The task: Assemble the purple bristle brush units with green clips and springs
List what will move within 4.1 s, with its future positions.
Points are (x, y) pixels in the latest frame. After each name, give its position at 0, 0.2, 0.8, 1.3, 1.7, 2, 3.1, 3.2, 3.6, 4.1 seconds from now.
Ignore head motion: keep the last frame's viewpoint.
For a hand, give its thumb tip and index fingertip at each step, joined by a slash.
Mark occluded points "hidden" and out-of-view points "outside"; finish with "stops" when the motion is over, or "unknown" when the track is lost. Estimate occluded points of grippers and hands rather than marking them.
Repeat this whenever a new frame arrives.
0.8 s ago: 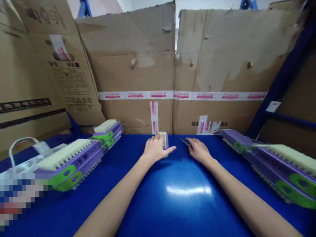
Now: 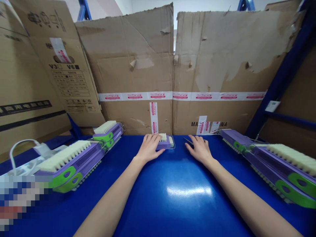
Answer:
purple brush with white bristles: (160, 141) (164, 143) (159, 145) (156, 141) stops
small clear plastic cover: (172, 143) (176, 145) (175, 149) (176, 150) (178, 146) stops
thin dark screwdriver: (189, 141) (197, 147) (197, 147) (197, 147) (197, 147) (197, 147) (181, 139) stops
small white roller with green ends: (171, 140) (175, 143) (172, 149) (169, 145) (166, 142) (167, 143) stops
green U-shaped clip: hidden hidden hidden (146, 132) (142, 134) (143, 135) stops
left hand: (164, 149)/(163, 138) (166, 151)/(166, 141) (171, 152)/(174, 137) (160, 148)/(167, 138) (159, 147)/(163, 135) (162, 148)/(164, 135) (169, 139)/(163, 134) (169, 138)/(163, 134) (169, 139)/(166, 135) (170, 139)/(168, 136)
right hand: (188, 143)/(188, 136) (176, 153)/(178, 136) (176, 152)/(171, 138) (180, 151)/(170, 140) (176, 151)/(177, 141) (176, 149)/(179, 141) (185, 142)/(181, 138) (184, 143)/(180, 139) stops

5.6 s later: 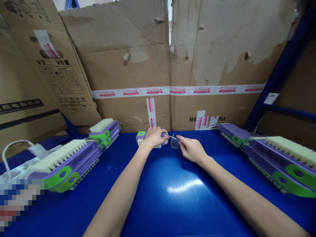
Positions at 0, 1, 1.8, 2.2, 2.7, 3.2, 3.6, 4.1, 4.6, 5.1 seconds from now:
thin dark screwdriver: (177, 139) (184, 134) (187, 136) (187, 136) (187, 137) (187, 137) (188, 133) (185, 134) (192, 135) (192, 135)
small white roller with green ends: (166, 137) (167, 137) (168, 133) (174, 135) (176, 139) (177, 141) (177, 140) (178, 141) (175, 140) (175, 140)
left hand: (169, 137)/(167, 134) (170, 137)/(166, 134) (169, 134)/(168, 131) (175, 137)/(173, 134) (176, 141)/(177, 136) (179, 140)/(180, 139) (177, 140)/(179, 139) (180, 145)/(178, 147) (170, 140)/(170, 134) (162, 140)/(164, 130)
right hand: (180, 143)/(176, 137) (186, 139)/(185, 129) (189, 140)/(190, 130) (189, 140)/(189, 130) (189, 141)/(189, 131) (188, 141)/(188, 131) (187, 135)/(188, 128) (185, 137)/(185, 129) (193, 138)/(194, 129) (194, 139)/(193, 130)

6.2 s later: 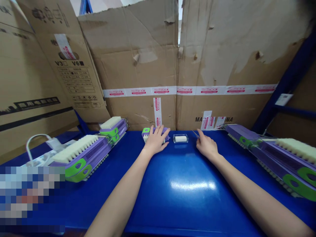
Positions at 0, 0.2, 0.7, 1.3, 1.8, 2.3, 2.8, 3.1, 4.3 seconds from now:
purple brush with white bristles: (156, 134) (155, 134) (156, 133) (161, 133) (161, 133) (162, 131) (163, 131) (166, 132) (169, 132)
small clear plastic cover: (180, 139) (180, 139) (180, 139) (180, 139) (180, 139) (185, 138) (187, 138) stops
small white roller with green ends: (181, 139) (181, 139) (181, 139) (181, 139) (181, 139) (185, 138) (188, 137) stops
green U-shaped clip: (146, 130) (145, 130) hidden hidden hidden (152, 128) (158, 130) (163, 135) (163, 136)
left hand: (168, 142)/(169, 129) (166, 141)/(165, 127) (162, 139)/(155, 127) (165, 139)/(158, 127) (164, 139)/(158, 127) (163, 136)/(157, 126) (162, 134)/(159, 128) (166, 137)/(164, 129) (170, 140)/(163, 133)
right hand: (199, 140)/(198, 130) (199, 140)/(198, 130) (199, 139)/(198, 130) (201, 138)/(202, 132) (186, 143)/(184, 132) (187, 141)/(188, 131) (189, 140)/(191, 130) stops

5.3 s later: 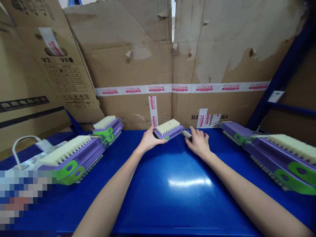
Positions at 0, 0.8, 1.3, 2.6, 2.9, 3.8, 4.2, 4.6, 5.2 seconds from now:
purple brush with white bristles: (168, 130) (171, 137) (172, 135) (173, 134) (173, 136) (173, 135) (176, 129) (176, 130) (174, 134)
green U-shaped clip: (162, 137) (159, 143) (159, 139) (160, 138) (162, 141) (161, 139) (157, 132) (146, 126) (151, 138)
left hand: (167, 141)/(160, 130) (162, 146)/(164, 133) (164, 141)/(165, 131) (161, 140)/(165, 133) (165, 142)/(166, 135) (164, 139)/(165, 132) (159, 132)/(166, 130) (149, 125)/(150, 125) (156, 140)/(152, 136)
right hand: (187, 137)/(190, 127) (177, 143)/(181, 125) (178, 139)/(183, 123) (180, 136)/(184, 122) (180, 138)/(185, 123) (181, 136)/(185, 122) (186, 130)/(185, 121) (185, 131)/(186, 123) (181, 134)/(186, 123)

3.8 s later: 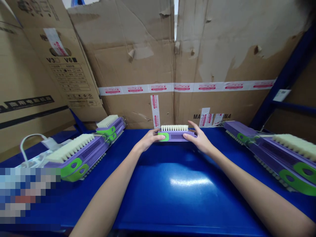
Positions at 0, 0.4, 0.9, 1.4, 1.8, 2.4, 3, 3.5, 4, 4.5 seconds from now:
green U-shaped clip: (163, 137) (159, 131) (148, 124) (153, 136) stops
clear plastic comb strip: hidden hidden hidden hidden (163, 133) (152, 126) (163, 122) (171, 132) (175, 133) (175, 134)
small green slider clip: hidden hidden hidden hidden hidden (162, 125) (172, 120) (185, 130) (189, 134) (187, 134)
left hand: (166, 138)/(167, 131) (161, 131)/(168, 129) (150, 124)/(152, 124) (158, 139)/(154, 135) (164, 135)/(166, 135) (145, 120)/(142, 123) (153, 120)/(149, 123) (161, 122)/(158, 127) (169, 131)/(165, 124) (169, 130)/(166, 132)
right hand: (183, 135)/(187, 121) (188, 129)/(187, 120) (187, 130)/(188, 122) (183, 133)/(188, 122) (184, 132)/(188, 121) (184, 133)/(191, 121) (177, 142)/(186, 128) (181, 133)/(182, 124) (187, 127)/(185, 124) (187, 129)/(183, 127)

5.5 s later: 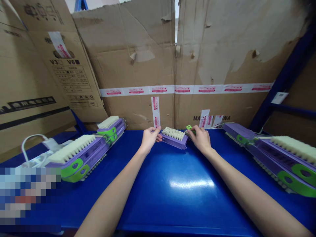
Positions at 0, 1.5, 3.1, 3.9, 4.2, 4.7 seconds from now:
clear plastic comb strip: (171, 139) (173, 152) (175, 153) (168, 153) (173, 163) (173, 163)
purple brush with flat back: (239, 134) (239, 134) (235, 132) (228, 129) (221, 126) (194, 123)
left hand: (163, 125)/(160, 132) (167, 140)/(163, 145) (170, 142)/(165, 147) (161, 147)/(164, 146) (167, 139)/(164, 140) (179, 144)/(171, 141)
right hand: (189, 129)/(191, 130) (208, 130)/(208, 126) (223, 133)/(227, 129) (219, 130)/(219, 125) (215, 128)/(214, 125) (194, 130)/(189, 126)

